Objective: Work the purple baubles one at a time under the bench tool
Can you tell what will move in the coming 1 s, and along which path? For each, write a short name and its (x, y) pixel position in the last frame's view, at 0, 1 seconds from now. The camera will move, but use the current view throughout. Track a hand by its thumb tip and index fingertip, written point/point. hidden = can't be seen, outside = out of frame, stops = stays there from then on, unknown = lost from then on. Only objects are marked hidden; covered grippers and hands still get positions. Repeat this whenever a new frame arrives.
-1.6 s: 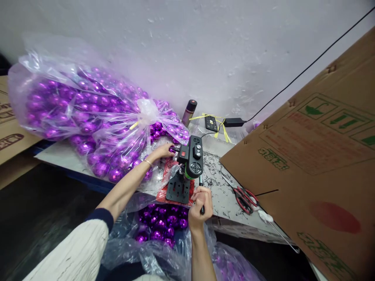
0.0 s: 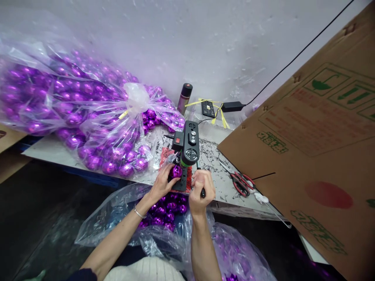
drill press lever with black grip: (202, 188) (196, 193)
right hand: (200, 176)/(191, 186) (195, 187)/(186, 191)

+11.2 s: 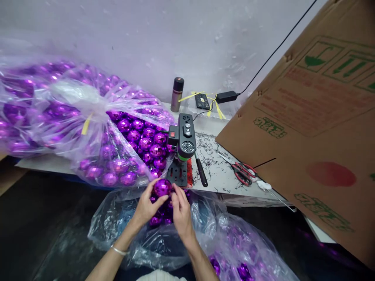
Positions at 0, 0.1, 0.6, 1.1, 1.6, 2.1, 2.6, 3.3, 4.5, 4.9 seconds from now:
shiny purple bauble: (163, 189) (155, 182) (147, 180) (165, 172) (175, 169) (178, 170) (178, 170) (178, 170) hidden hidden
shiny purple bauble: hidden hidden hidden hidden hidden hidden hidden hidden (149, 156) (165, 175)
drill press lever with black grip: (202, 173) (202, 173) (202, 173) (202, 173) (202, 173) (203, 176) (197, 187) (192, 186) (200, 183) (201, 182)
left hand: (167, 195)/(162, 180) (158, 186)/(153, 175) (150, 184)/(147, 175) (163, 170)/(165, 168) (179, 174)/(173, 163) (183, 174)/(176, 162) (183, 174)/(176, 162) (183, 175)/(177, 162) (157, 158)/(144, 143) (170, 178)/(164, 164)
right hand: (171, 196)/(170, 183) (160, 191)/(164, 175) (151, 185)/(155, 170) (184, 208)/(183, 199) (183, 207)/(182, 198) (194, 183)/(201, 166) (195, 182)/(188, 187) (192, 183)/(186, 188) (196, 172)/(189, 183) (195, 171)/(190, 182)

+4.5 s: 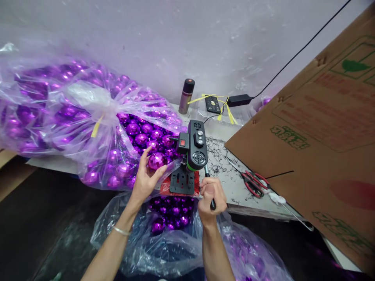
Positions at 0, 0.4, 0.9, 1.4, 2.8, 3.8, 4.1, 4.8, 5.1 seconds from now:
shiny purple bauble: (156, 162) (171, 182) (181, 177) (185, 177) (185, 175) hidden hidden hidden hidden
shiny purple bauble: hidden hidden hidden hidden hidden hidden (167, 161) (181, 174) (185, 176)
left hand: (165, 165)/(152, 148) (176, 185)/(171, 170) (184, 181)/(180, 167) (187, 182)/(185, 168) (188, 181)/(184, 167) (170, 169)/(169, 158) (172, 168)/(168, 152) (185, 179)/(178, 165) (188, 183)/(184, 168)
right hand: (207, 185)/(199, 196) (207, 184)/(200, 195) (207, 185)/(200, 196) (207, 185)/(199, 196) (203, 194)/(194, 198) (207, 186)/(197, 197) (206, 187)/(197, 197) (211, 180)/(202, 192) (210, 182)/(201, 193)

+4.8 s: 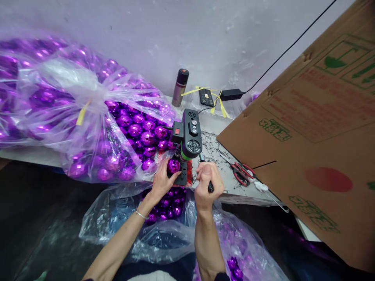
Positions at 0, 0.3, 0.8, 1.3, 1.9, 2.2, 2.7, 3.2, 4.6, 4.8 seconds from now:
shiny purple bauble: (174, 165) (178, 167) (179, 167) (179, 168) (179, 166) (175, 179) hidden hidden hidden hidden
shiny purple bauble: hidden hidden hidden hidden hidden hidden hidden (170, 171) (178, 167) (179, 168)
drill press lever with black grip: (209, 182) (208, 183) (206, 184) (199, 187) (198, 186) (209, 181) (203, 185) (205, 184) (200, 187) (200, 186)
left hand: (179, 170)/(171, 158) (181, 174)/(177, 160) (183, 174)/(179, 159) (183, 174)/(179, 159) (183, 173)/(179, 158) (179, 189)/(176, 171) (155, 141)/(149, 129) (174, 175)/(170, 160) (181, 174)/(177, 160) (181, 174)/(177, 160)
right hand: (205, 168)/(196, 180) (203, 170)/(194, 181) (201, 174)/(193, 183) (199, 181)/(190, 187) (199, 180)/(189, 187) (207, 166)/(197, 179) (201, 173)/(192, 184) (203, 172)/(193, 183) (200, 179)/(190, 187) (200, 180)/(190, 187)

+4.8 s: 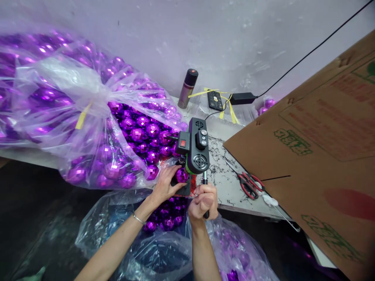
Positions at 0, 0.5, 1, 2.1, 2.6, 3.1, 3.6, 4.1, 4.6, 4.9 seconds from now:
shiny purple bauble: hidden hidden hidden (156, 163) (176, 174) (181, 173) (181, 174) (181, 174) (177, 194) hidden
drill press lever with black grip: (206, 205) (204, 204) (207, 204) (211, 205) (213, 205) (213, 205) (204, 204) (204, 203) (214, 206) (211, 205)
left hand: (184, 183)/(181, 167) (185, 183)/(181, 167) (185, 181)/(181, 166) (156, 167)/(155, 152) (181, 180)/(175, 165) (183, 180)/(180, 165) (183, 181)/(179, 167) (185, 181)/(180, 166) (173, 198)/(170, 178) (152, 168)/(158, 164)
right hand: (207, 197)/(194, 203) (205, 198)/(194, 203) (209, 195)/(197, 203) (210, 191)/(199, 203) (210, 189)/(199, 199) (209, 191)/(200, 202) (204, 197)/(193, 202) (204, 197)/(193, 202) (214, 188)/(201, 198) (209, 191)/(197, 202)

